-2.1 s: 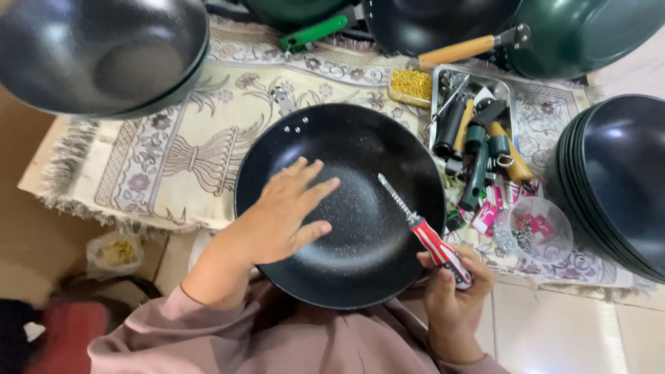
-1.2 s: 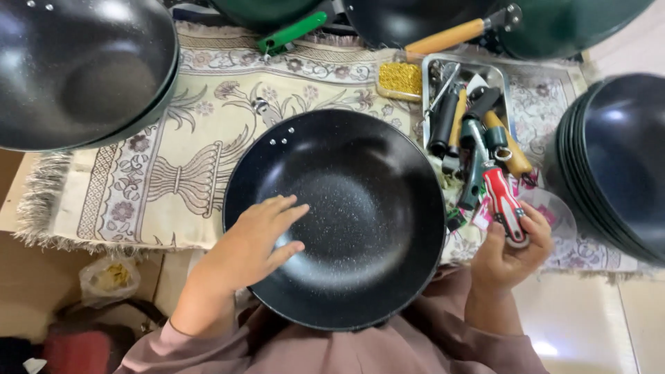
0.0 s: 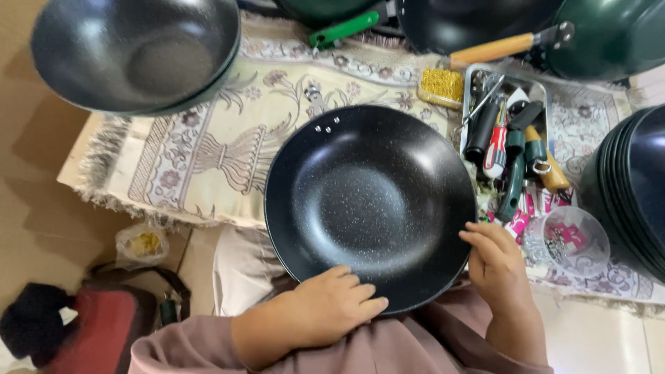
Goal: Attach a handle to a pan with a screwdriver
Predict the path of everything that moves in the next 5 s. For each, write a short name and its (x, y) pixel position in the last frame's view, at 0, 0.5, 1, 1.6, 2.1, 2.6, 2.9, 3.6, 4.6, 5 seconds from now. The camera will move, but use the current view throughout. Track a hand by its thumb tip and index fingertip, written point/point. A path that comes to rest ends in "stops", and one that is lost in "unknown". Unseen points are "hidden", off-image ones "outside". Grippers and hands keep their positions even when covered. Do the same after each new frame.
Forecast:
black speckled pan: (371, 209) (332, 184) (329, 179) (320, 171) (313, 167) (300, 153) (301, 148) stops
stained pale green rag: (484, 197) (484, 197) (484, 197) (484, 197) (484, 197) (484, 197) (484, 197) (484, 197) (484, 197) (441, 157)
left hand: (365, 309)/(379, 302) (331, 309)/(344, 273) (331, 283)/(335, 270) (307, 276)/(301, 250) (287, 265)/(283, 249) (256, 240)/(258, 220) (328, 287)/(344, 271) (411, 206)/(414, 195) (426, 206)/(434, 191) (428, 203)/(437, 191)
right hand: (477, 241)/(462, 233) (385, 293)/(371, 284) (416, 250)/(409, 244) (382, 260)/(377, 255) (444, 198)/(448, 190) (426, 179)/(431, 163) (421, 189)/(426, 180) (420, 220)/(426, 210) (441, 212)/(445, 205) (421, 199)/(428, 180)

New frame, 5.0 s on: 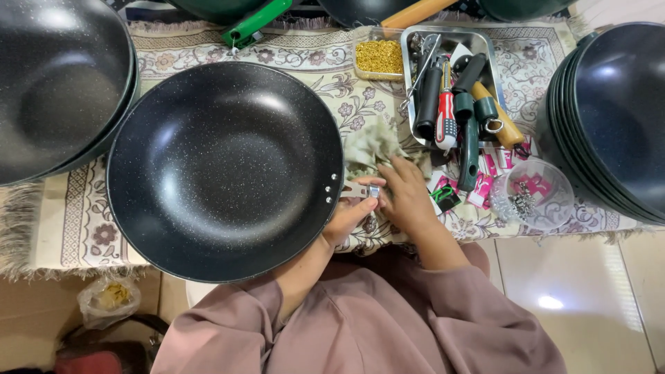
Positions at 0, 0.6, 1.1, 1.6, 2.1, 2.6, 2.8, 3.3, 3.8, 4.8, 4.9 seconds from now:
left hand: (377, 198)/(385, 180) (372, 192)/(381, 172) (367, 177)/(376, 177) (375, 186)/(379, 201) (382, 188)/(382, 200) (375, 180)/(379, 192) (375, 184)/(378, 190) (369, 184)/(375, 190) (360, 193)/(376, 186) (358, 191)/(375, 185) (358, 181)/(373, 174)
right hand: (376, 188)/(379, 166) (385, 174)/(391, 151) (370, 191)/(376, 176) (373, 196)/(373, 179) (365, 187)/(365, 173) (368, 198)/(378, 172) (365, 199)/(377, 172) (366, 209)/(376, 186) (387, 214)/(391, 204) (382, 187)/(380, 172) (369, 191)/(368, 169)

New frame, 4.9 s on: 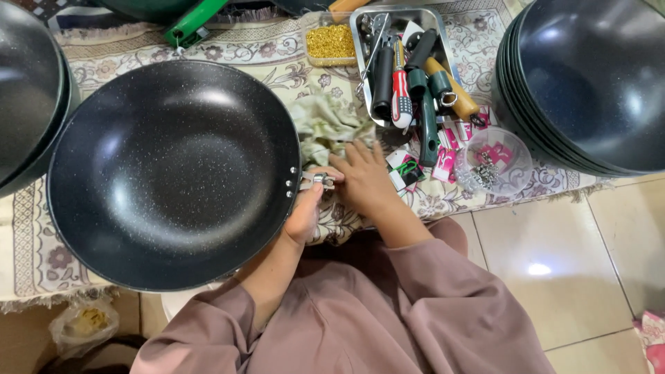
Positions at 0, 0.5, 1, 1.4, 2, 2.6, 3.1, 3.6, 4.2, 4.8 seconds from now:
black speckled pan: (173, 176) (176, 169) (175, 171) (175, 171) (174, 173) (170, 175) (171, 175) (177, 175) (190, 163) (199, 153)
left hand: (316, 171)/(331, 162) (318, 176)/(335, 171) (319, 179)/(339, 177) (320, 177)/(340, 174) (318, 181)/(337, 174) stops
right hand: (334, 180)/(331, 158) (343, 174)/(332, 151) (399, 188)/(395, 180) (402, 193)/(399, 187) (403, 192)/(403, 186) (407, 194)/(406, 187) (485, 187)/(484, 184) (530, 190)/(529, 184) (508, 170)/(511, 160) (489, 160)/(489, 154)

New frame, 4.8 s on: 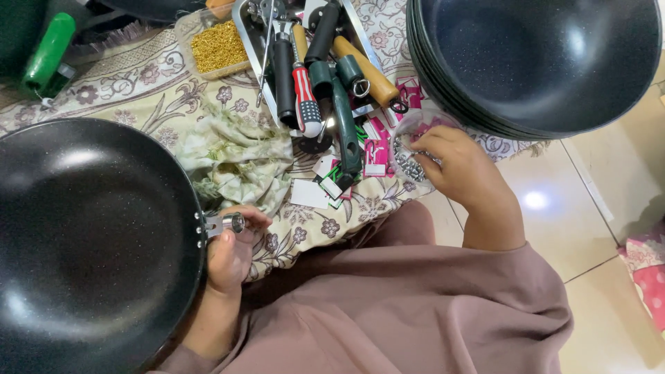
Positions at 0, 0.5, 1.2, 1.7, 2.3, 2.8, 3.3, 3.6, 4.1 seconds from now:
black speckled pan: (57, 255) (65, 254) (59, 255) (74, 243) (76, 243) (74, 243) (73, 246) (74, 245) (76, 240)
right hand: (414, 155)/(413, 148) (420, 153)/(415, 149) (415, 150)/(401, 146) (418, 150)/(400, 147) (419, 152)/(407, 151) (423, 149)/(407, 150) (423, 150)/(410, 149) (414, 155)/(401, 156) (418, 151)/(408, 148)

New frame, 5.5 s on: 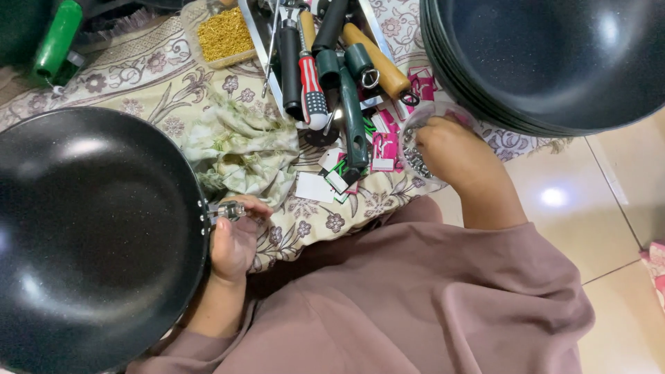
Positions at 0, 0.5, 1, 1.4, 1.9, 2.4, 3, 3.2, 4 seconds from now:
black speckled pan: (64, 243) (70, 247) (63, 253) (56, 258) (61, 255) (50, 260) (56, 256) (65, 255) (73, 246)
matte black pan handle: (330, 25) (330, 25) (330, 25) (330, 25) (330, 25) (329, 17) (326, 12) (332, 21) (338, 163)
left hand: (216, 218)/(249, 207) (232, 217)/(255, 202) (230, 221)/(248, 203) (227, 221)/(248, 207) (233, 212)/(255, 202) (217, 218)/(246, 212) (220, 216)/(246, 202) (223, 213)/(248, 205) (230, 209)/(259, 212)
right hand: (421, 145)/(422, 145) (428, 146)/(431, 149) (423, 147)/(418, 137) (404, 137)/(399, 125) (348, 80)/(343, 73) (324, 33)/(333, 13) (325, 37)/(338, 8) (342, 15)/outside (375, 186)/(370, 166)

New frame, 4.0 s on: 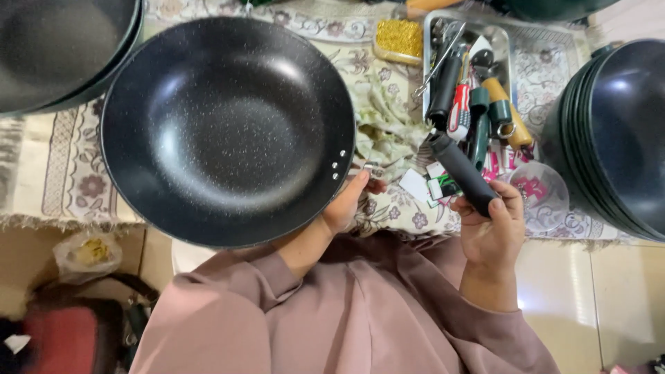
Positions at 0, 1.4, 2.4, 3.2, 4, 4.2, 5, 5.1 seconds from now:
matte black pan handle: (463, 173) (438, 211) (424, 206) (421, 210) (425, 217) (427, 219) (434, 215) (432, 215)
left hand: (366, 167)/(385, 181) (366, 171)/(380, 181) (381, 183)/(377, 177) (362, 181)/(372, 172) (363, 186)/(379, 192) (360, 189)/(379, 195) (367, 200)/(362, 191) (366, 199)/(361, 188)
right hand: (496, 203)/(497, 186) (475, 222)/(468, 211) (447, 226)/(451, 206) (443, 230)/(450, 211) (448, 234)/(453, 218) (451, 236)/(454, 220) (455, 231)/(452, 212) (456, 229)/(451, 211)

